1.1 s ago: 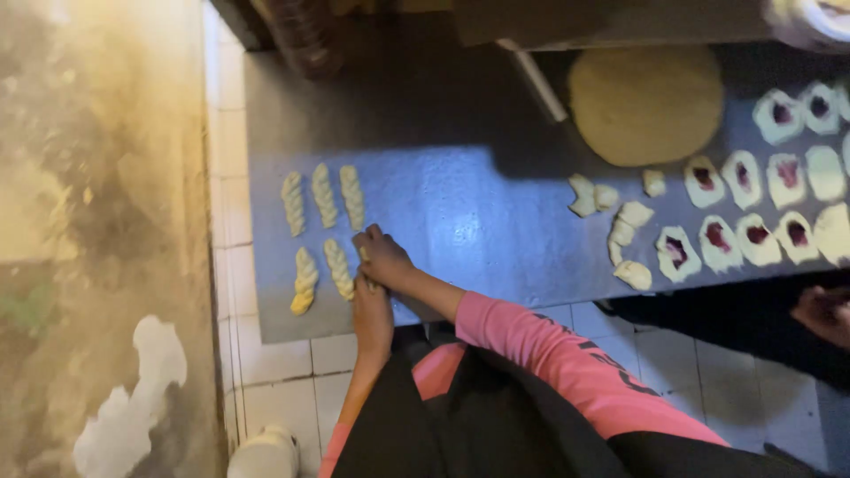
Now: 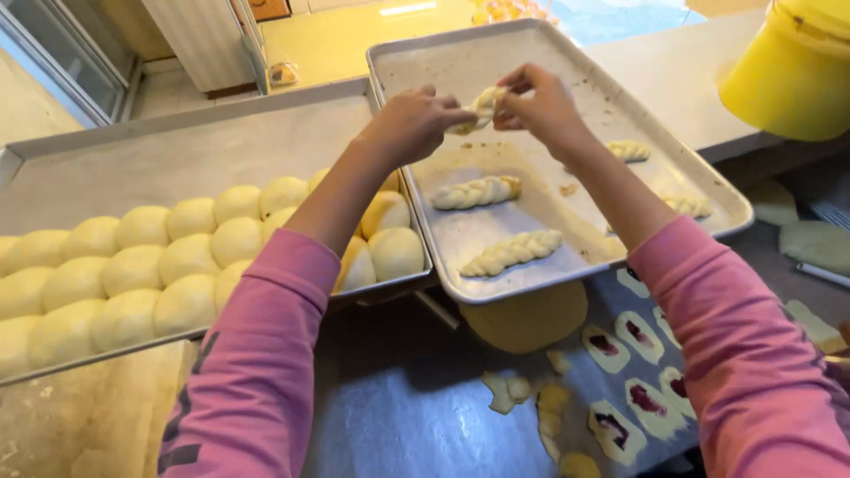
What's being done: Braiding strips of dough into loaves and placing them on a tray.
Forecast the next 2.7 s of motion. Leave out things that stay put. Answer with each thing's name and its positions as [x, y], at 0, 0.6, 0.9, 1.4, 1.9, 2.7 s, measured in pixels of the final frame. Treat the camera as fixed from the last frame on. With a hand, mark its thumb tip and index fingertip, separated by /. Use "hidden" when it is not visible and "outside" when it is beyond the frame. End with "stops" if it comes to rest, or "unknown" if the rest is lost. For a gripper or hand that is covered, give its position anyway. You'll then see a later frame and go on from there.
braided dough loaf: [481, 109] [466, 137] stops
braided dough loaf: outside outside outside outside [304, 476] [624, 92]
left hand: [442, 128]/[476, 120] [363, 199]/[388, 163] [198, 475]/[189, 464] outside outside/[311, 474] [586, 129]/[619, 103]
right hand: [501, 98]/[501, 88] [514, 163]/[497, 132] [447, 468]/[408, 440] outside [317, 477]/[304, 466] [639, 95]/[625, 74]

